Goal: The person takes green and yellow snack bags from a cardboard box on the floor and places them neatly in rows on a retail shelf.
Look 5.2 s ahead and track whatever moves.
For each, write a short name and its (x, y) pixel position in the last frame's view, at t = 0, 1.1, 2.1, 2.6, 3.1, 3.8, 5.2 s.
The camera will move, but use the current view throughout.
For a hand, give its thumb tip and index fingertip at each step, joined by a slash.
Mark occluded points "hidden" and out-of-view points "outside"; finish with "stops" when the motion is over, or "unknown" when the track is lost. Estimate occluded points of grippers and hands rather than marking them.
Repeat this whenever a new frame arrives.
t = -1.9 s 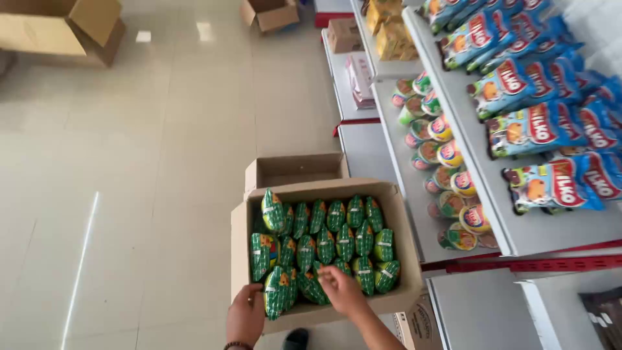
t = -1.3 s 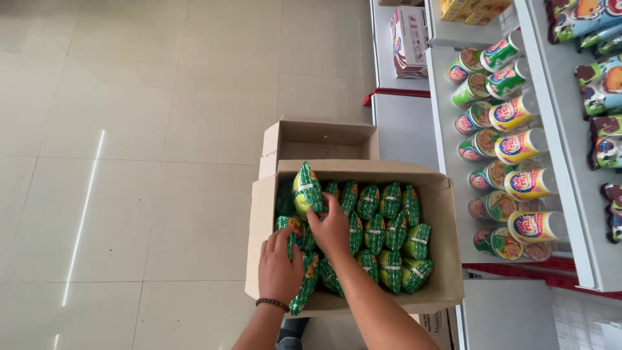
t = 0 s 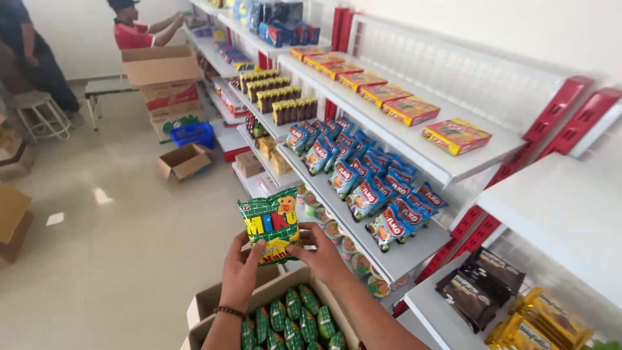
green and yellow Miku snack bag: (271, 227) (595, 161) (585, 145) (592, 149) (617, 133) stops
green and yellow Miku snack bag: outside outside outside outside outside outside (234, 349)
left hand: (262, 241)/(257, 232) (611, 187)/(587, 155) (601, 173)/(596, 150) (606, 175)/(603, 153) (460, 263)/(467, 255) outside (212, 349)/(209, 343)
right hand: (287, 246)/(294, 229) outside outside outside (578, 242)/(579, 246) outside outside/(255, 325)

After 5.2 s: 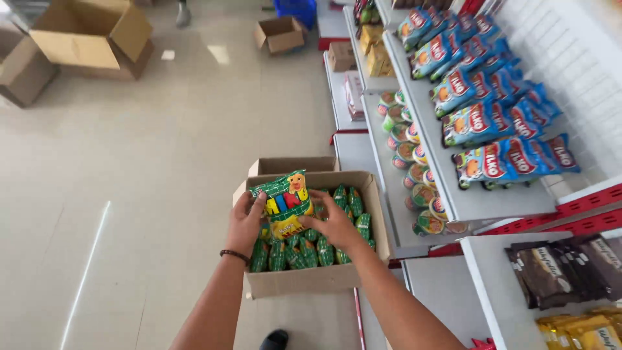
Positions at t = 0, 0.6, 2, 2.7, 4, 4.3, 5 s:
green and yellow Miku snack bag: (284, 205) (386, 144) outside outside hidden hidden hidden
green and yellow Miku snack bag: (260, 221) (260, 221) (260, 221) (260, 221) (260, 221) (255, 216) (270, 171)
left hand: (266, 195)/(264, 190) (386, 147)/(353, 114) outside outside (258, 228)/(247, 219) (253, 228)/(247, 216) (270, 172)/(251, 168)
right hand: (295, 220)/(308, 195) (387, 171)/(412, 142) outside outside (272, 221)/(271, 213) (265, 214)/(257, 196) (272, 168)/(285, 163)

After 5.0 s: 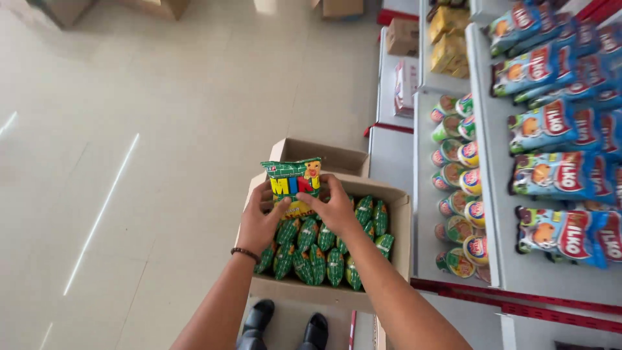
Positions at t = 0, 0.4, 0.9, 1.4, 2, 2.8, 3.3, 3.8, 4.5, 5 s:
green and yellow Miku snack bag: (294, 187) (335, 139) (571, 105) hidden hidden hidden hidden hidden hidden hidden
green and yellow Miku snack bag: (277, 196) (277, 196) (277, 196) (277, 196) (277, 196) (277, 196) (277, 196) (277, 196) (277, 191) (285, 181)
left hand: (293, 198)/(272, 181) (318, 159)/(293, 122) (528, 153)/(499, 60) unknown
right hand: (297, 193)/(314, 183) (340, 164)/(369, 134) (579, 181)/outside unknown

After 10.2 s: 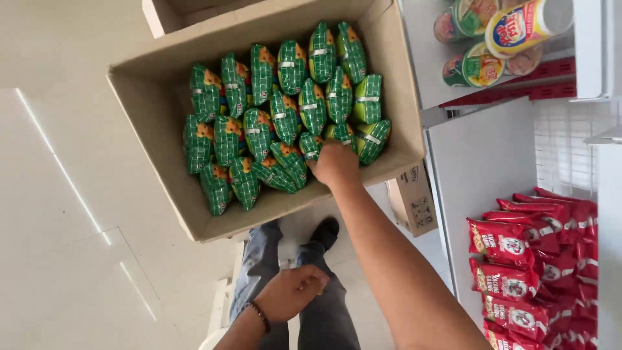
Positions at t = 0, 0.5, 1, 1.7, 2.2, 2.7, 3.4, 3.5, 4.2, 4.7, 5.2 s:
green and yellow Miku snack bag: (311, 148) (317, 147) (313, 106) hidden hidden hidden hidden hidden hidden hidden hidden
left hand: (317, 281)/(325, 285) (299, 198)/(300, 180) (317, 150)/(276, 124) unknown
right hand: (306, 161)/(326, 156) (311, 147)/(335, 142) (367, 111)/(375, 114) unknown

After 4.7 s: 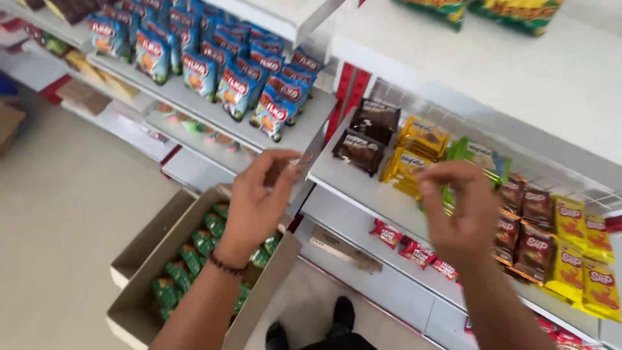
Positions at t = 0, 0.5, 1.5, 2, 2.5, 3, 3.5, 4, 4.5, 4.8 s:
green and yellow Miku snack bag: (258, 255) (258, 255) (239, 255) (208, 253) (190, 212) (222, 124) (405, 33) (495, 30) (486, 8) (484, 3)
left hand: (292, 167)/(303, 158) (219, 294)/(221, 291) (229, 267)/(210, 260) (187, 254)/(185, 260) (160, 228)/(154, 228) (173, 169)/(164, 154) (392, 89)/(365, 50) (516, 71)/(497, 23) (507, 35)/(498, 10) (505, 23)/(498, 3)
right hand: (430, 176)/(437, 168) (254, 254)/(254, 250) (219, 244)/(234, 244) (201, 246)/(209, 234) (185, 218)/(192, 200) (220, 168)/(239, 130) (455, 105)/(492, 58) (560, 67)/(592, 40) (552, 26)/(577, 12) (548, 12)/(573, 4)

